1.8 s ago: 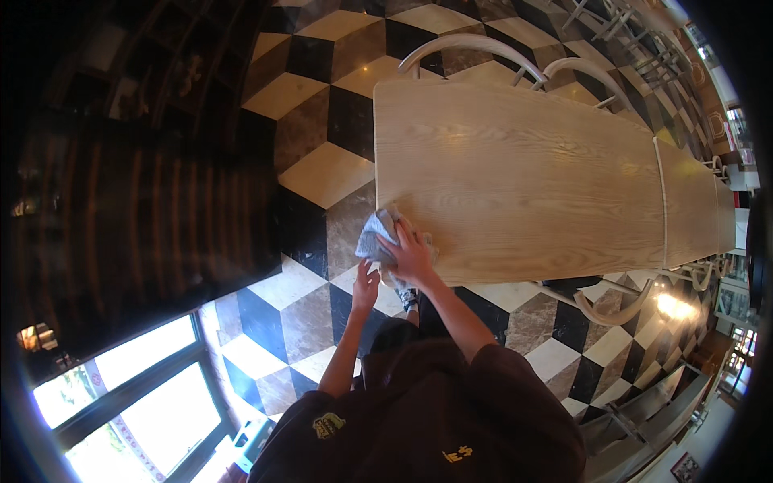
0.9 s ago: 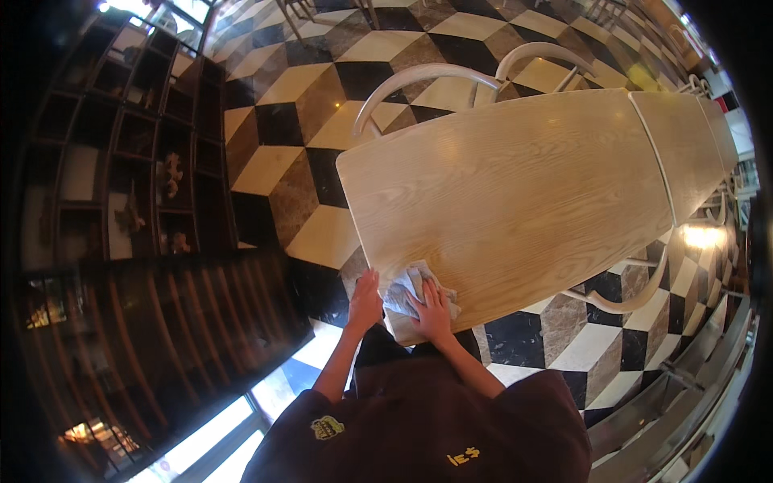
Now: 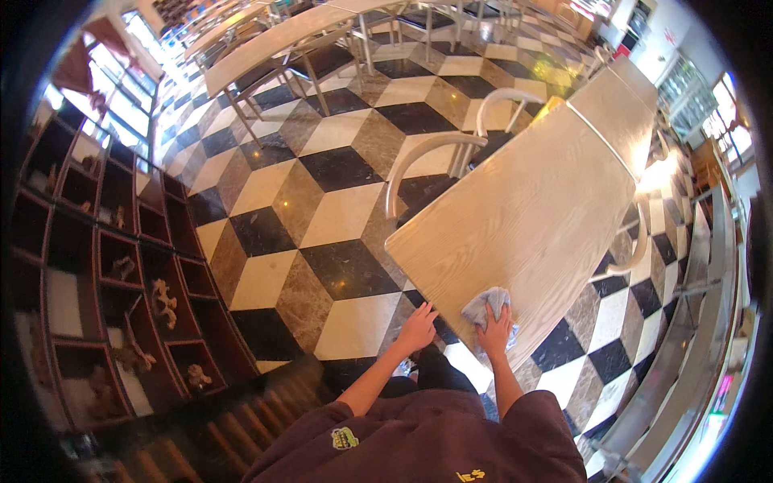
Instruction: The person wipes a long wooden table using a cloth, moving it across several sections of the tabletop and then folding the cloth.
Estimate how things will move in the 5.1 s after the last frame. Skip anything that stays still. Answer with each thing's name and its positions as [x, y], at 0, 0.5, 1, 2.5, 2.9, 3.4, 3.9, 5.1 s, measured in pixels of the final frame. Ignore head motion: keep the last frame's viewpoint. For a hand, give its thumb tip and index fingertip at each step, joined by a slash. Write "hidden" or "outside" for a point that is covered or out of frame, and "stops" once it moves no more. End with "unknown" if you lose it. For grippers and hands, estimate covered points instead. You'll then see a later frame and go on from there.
light gray cleaning cloth: [492, 315] [487, 316] [469, 305] [415, 263] [475, 209] [475, 216] [419, 270] [520, 173]
left hand: [432, 325]/[436, 311] [411, 282]/[420, 270] [395, 257]/[410, 252] [417, 206]/[430, 217] [461, 164]/[470, 170] [440, 178]/[446, 188] [445, 180]/[449, 189] [481, 151]/[496, 160]
right hand: [478, 326]/[489, 303] [472, 314]/[496, 301] [453, 296]/[480, 298] [415, 245]/[426, 267] [472, 195]/[487, 211] [463, 203]/[486, 212] [417, 256]/[427, 276] [506, 166]/[526, 173]

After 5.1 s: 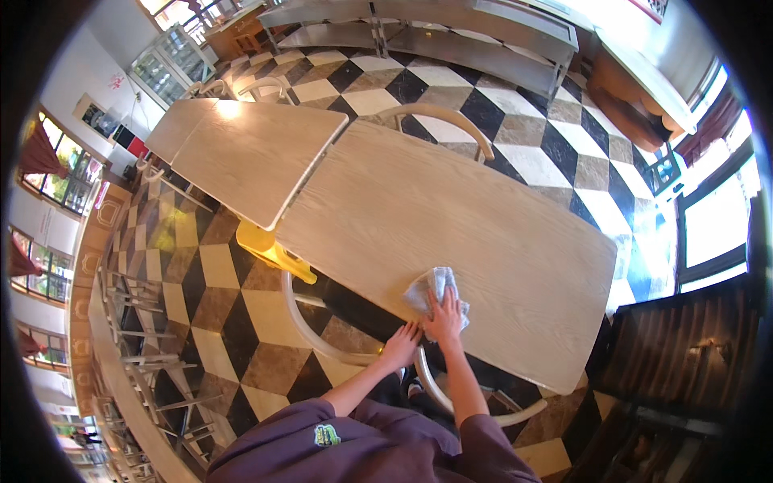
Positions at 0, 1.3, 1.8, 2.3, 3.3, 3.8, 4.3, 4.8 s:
light gray cleaning cloth: [437, 296] [360, 237] [391, 274] [474, 323] [301, 233] [427, 312] [379, 249] [304, 225]
left hand: [414, 348]/[419, 328] [331, 296]/[336, 275] [333, 300]/[338, 277] [328, 293]/[336, 273] [281, 262]/[288, 247] [277, 267]/[284, 253] [285, 269]/[294, 251] [282, 267]/[293, 250]
right hand: [430, 315]/[437, 289] [349, 250]/[359, 230] [380, 291]/[387, 266] [457, 321]/[479, 314] [297, 252]/[299, 227] [413, 316]/[436, 306] [367, 250]/[388, 240] [300, 241]/[301, 218]

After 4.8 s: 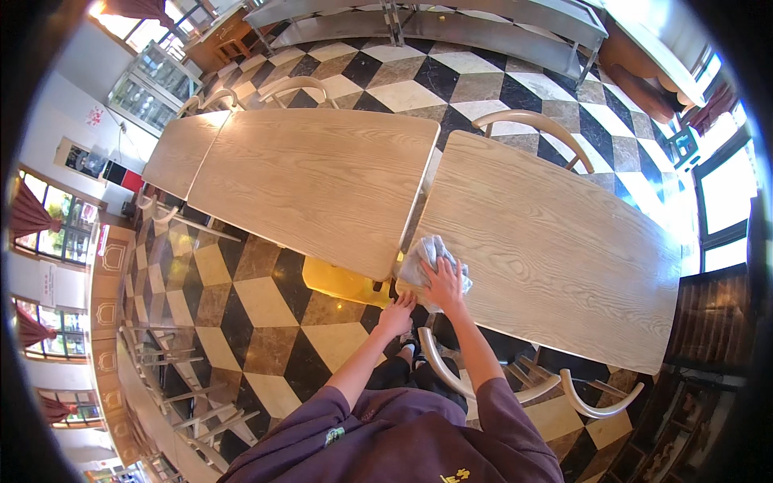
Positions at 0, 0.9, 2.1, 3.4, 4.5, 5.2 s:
light gray cleaning cloth: [432, 267] [497, 296] [409, 254] [299, 228] [347, 235] [251, 195]
left hand: [407, 319]/[415, 296] [371, 301]/[372, 275] [310, 266]/[311, 248] [279, 257]/[283, 239] [259, 245]/[265, 230] [233, 233]/[236, 217]
right hand: [428, 287]/[427, 260] [481, 301]/[504, 291] [403, 270]/[411, 245] [297, 242]/[298, 220] [334, 241]/[352, 233] [248, 206]/[251, 191]

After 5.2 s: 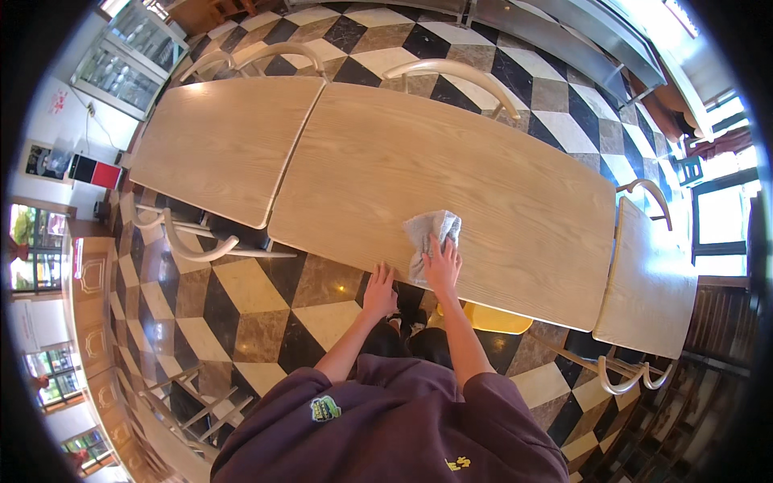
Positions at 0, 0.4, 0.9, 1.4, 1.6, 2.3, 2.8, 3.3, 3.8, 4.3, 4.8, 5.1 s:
light gray cleaning cloth: [432, 240] [455, 256] [468, 268] [487, 261] [484, 261] [394, 227] [346, 221] [403, 240] [357, 199] [302, 211] [410, 243] [392, 232]
left hand: [390, 290]/[390, 267] [412, 286]/[409, 269] [461, 266]/[455, 266] [469, 280]/[474, 254] [465, 295]/[477, 266] [367, 257]/[377, 237] [323, 254]/[330, 221] [385, 258]/[392, 237] [335, 216]/[344, 196] [295, 238]/[293, 215] [394, 266]/[400, 243] [367, 251]/[377, 231]
right hand: [426, 255]/[433, 234] [456, 273]/[462, 255] [472, 270]/[484, 264] [490, 264]/[504, 245] [483, 269]/[492, 250] [379, 252]/[389, 224] [346, 248]/[337, 221] [399, 260]/[397, 238] [349, 219]/[351, 197] [307, 227]/[299, 210] [407, 264]/[405, 241] [380, 254]/[387, 233]

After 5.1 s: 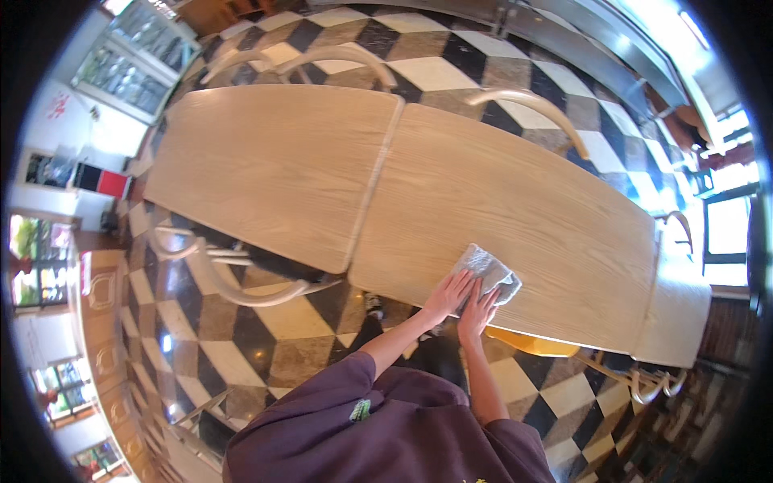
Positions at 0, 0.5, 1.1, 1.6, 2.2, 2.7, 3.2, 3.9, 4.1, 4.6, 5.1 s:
light gray cleaning cloth: [484, 278] [359, 239] [416, 255] [331, 214] [273, 208] [344, 239] [265, 213] [339, 248] [350, 249] [286, 214] [206, 194]
left hand: [458, 296]/[472, 277] [350, 263]/[353, 241] [400, 278]/[407, 256] [312, 233]/[317, 213] [269, 233]/[268, 213] [332, 262]/[339, 241] [256, 237]/[256, 218] [323, 272]/[329, 251] [332, 273]/[342, 254] [271, 233]/[279, 215] [198, 218]/[197, 199]
right hand: [470, 298]/[479, 278] [366, 260]/[361, 238] [411, 279]/[412, 255] [322, 239]/[323, 213] [278, 227]/[270, 209] [338, 269]/[341, 241] [266, 233]/[262, 215] [336, 273]/[332, 249] [346, 281]/[348, 254] [278, 238]/[281, 213] [208, 210]/[205, 195]

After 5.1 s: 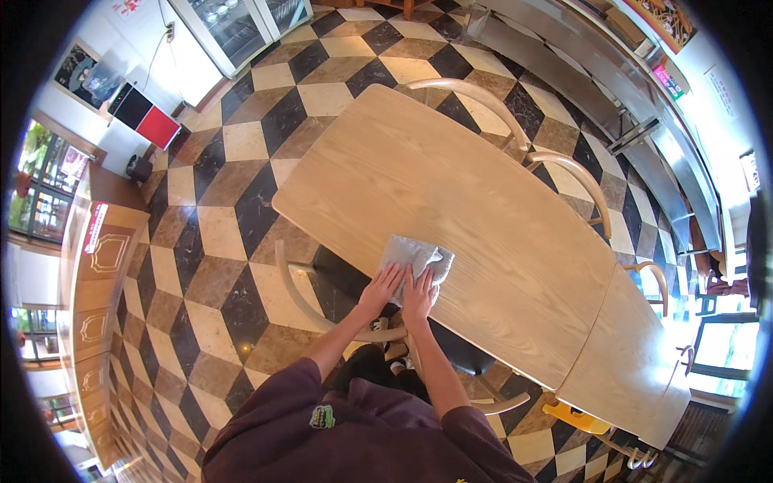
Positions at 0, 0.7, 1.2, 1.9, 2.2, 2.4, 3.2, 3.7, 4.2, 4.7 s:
light gray cleaning cloth: [414, 266] [486, 319] [451, 287] [310, 211] [327, 220] [367, 242] [401, 324] [279, 449] [207, 450] [198, 468]
left hand: [391, 291]/[402, 270] [463, 337]/[478, 322] [418, 303]/[436, 291] [290, 238]/[300, 217] [310, 254]/[322, 232] [345, 271]/[364, 252] [380, 312]/[399, 319] [270, 428]/[277, 446] [208, 446]/[205, 454] [205, 476]/[201, 477]
right hand: [411, 286]/[412, 266] [479, 339]/[485, 320] [432, 309]/[446, 287] [307, 229]/[304, 208] [329, 241]/[325, 222] [371, 264]/[370, 243] [384, 337]/[406, 330] [262, 432]/[276, 455] [203, 436]/[202, 448] [193, 459]/[199, 467]

